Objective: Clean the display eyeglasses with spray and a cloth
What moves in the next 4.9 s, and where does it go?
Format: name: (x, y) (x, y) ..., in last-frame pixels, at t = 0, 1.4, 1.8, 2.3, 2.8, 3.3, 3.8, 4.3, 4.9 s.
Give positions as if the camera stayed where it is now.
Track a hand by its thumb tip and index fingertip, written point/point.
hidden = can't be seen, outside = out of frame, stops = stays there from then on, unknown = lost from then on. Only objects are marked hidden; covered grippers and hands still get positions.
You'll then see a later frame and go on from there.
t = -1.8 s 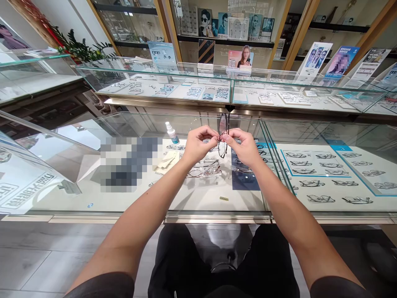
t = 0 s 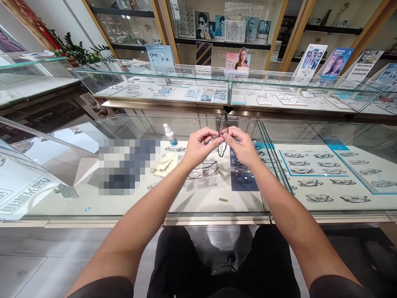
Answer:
thin black-framed eyeglasses: (223, 135) (211, 132) (216, 133) (222, 137) (223, 139) (221, 139) (219, 138) (218, 138) (233, 130)
left hand: (224, 138)/(219, 140) (215, 130)/(211, 134) (220, 134)/(216, 138) (219, 136)/(216, 134) (221, 141)/(219, 142) (218, 141)/(216, 140) (217, 139)/(213, 140) (216, 138)/(212, 139) (163, 115)/(158, 119)
right hand: (223, 135)/(224, 143) (226, 137)/(226, 120) (222, 139)/(222, 125) (220, 142)/(216, 141) (221, 141)/(220, 147) (218, 142)/(217, 148) (217, 145)/(215, 150) (216, 145)/(213, 150) (231, 130)/(228, 138)

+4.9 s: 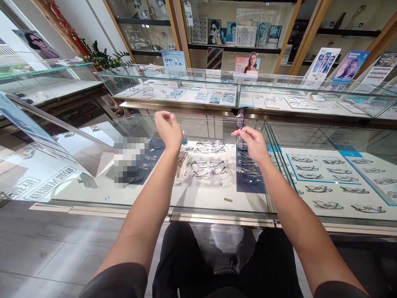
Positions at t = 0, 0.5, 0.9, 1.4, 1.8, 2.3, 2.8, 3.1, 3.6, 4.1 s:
thin black-framed eyeglasses: (240, 131) (244, 128) (236, 133) (230, 138) (230, 137) (237, 131) (238, 130) (237, 131) (238, 133) (236, 135)
small white spray bottle: (184, 138) (187, 126) (206, 132) (213, 137) (213, 136) (219, 141) (190, 134) (180, 131) stops
pale yellow cleaning cloth: (182, 166) (182, 166) (182, 166) (182, 166) (182, 166) (182, 166) (182, 166) (182, 166) (175, 168) (167, 170)
left hand: (176, 115)/(171, 118) (197, 130)/(189, 125) (195, 111)/(208, 136) (215, 125)/(217, 139) (215, 125)/(218, 139) (222, 131)/(220, 143) unknown
right hand: (239, 130)/(235, 138) (244, 127)/(240, 135) (235, 132)/(232, 140) (229, 137)/(226, 142) (230, 136)/(226, 141) (238, 130)/(233, 135) (238, 131)/(234, 135) (238, 133)/(233, 136) stops

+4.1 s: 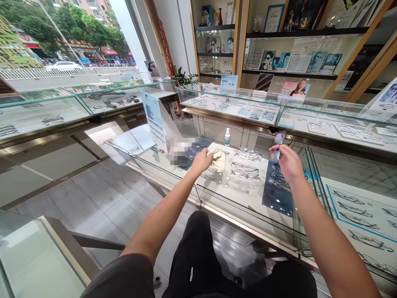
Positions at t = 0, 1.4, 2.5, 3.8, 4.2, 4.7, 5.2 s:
thin black-framed eyeglasses: (279, 146) (275, 146) (271, 147) (268, 149) stops
pale yellow cleaning cloth: (216, 160) (226, 150) (283, 133) (281, 136) (281, 136) (280, 138) (284, 136)
left hand: (211, 154)/(211, 157) (221, 144)/(219, 142) (270, 139)/(261, 141) (271, 139)/(266, 142) (274, 144)/(271, 142) (271, 139)/(270, 145) (273, 145)/(271, 141)
right hand: (279, 147)/(274, 149) (275, 147)/(270, 150) (272, 147)/(267, 151) (270, 147)/(265, 153) (269, 147)/(264, 153) (266, 150)/(261, 157) (270, 148)/(265, 153)

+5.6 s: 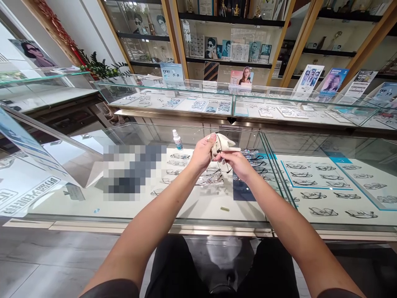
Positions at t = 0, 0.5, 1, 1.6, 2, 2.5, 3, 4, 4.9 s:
thin black-framed eyeglasses: (221, 153) (222, 154) (225, 148) (237, 137) (231, 139) (219, 131) (223, 134) (213, 127) (217, 133)
pale yellow cleaning cloth: (223, 145) (225, 144) (223, 140) (225, 152) (228, 156) (220, 150) (223, 152) (219, 144) (223, 149)
left hand: (217, 133)/(222, 143) (224, 140)/(225, 142) (214, 129)/(222, 134) (220, 136)/(226, 142) (232, 146)/(232, 155) (221, 136)/(221, 142) (221, 136)/(221, 146) (219, 135)/(216, 140) (221, 137)/(220, 145)
right hand: (219, 154)/(216, 160) (220, 154)/(219, 156) (225, 148)/(224, 151) (238, 140)/(236, 141) (232, 142)/(230, 142) (235, 143)/(236, 138) (232, 144)/(236, 144) (231, 150)/(237, 143) (231, 146)/(237, 145)

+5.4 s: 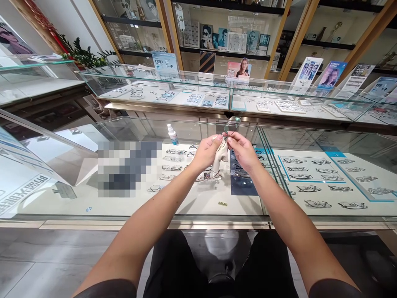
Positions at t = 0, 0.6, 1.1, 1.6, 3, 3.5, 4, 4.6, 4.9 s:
thin black-framed eyeglasses: (228, 133) (229, 134) (246, 126) (230, 142) (244, 126) (236, 131) (227, 138) (224, 130) (220, 129)
pale yellow cleaning cloth: (220, 154) (221, 155) (219, 141) (224, 139) (180, 153) (167, 165) stops
left hand: (224, 135)/(224, 148) (228, 139)/(227, 147) (210, 123)/(215, 133) (219, 132)/(226, 136) (188, 143)/(182, 150) (186, 144)/(171, 149) (229, 148)/(221, 124) (218, 135)/(205, 120) (212, 131)/(199, 120)
right hand: (227, 138)/(226, 138) (227, 140)/(226, 141) (246, 127)/(247, 131) (228, 144)/(223, 148) (244, 128)/(243, 132) (239, 134)/(239, 139) (231, 142)/(233, 148) (242, 135)/(243, 126) (233, 137)/(238, 127)

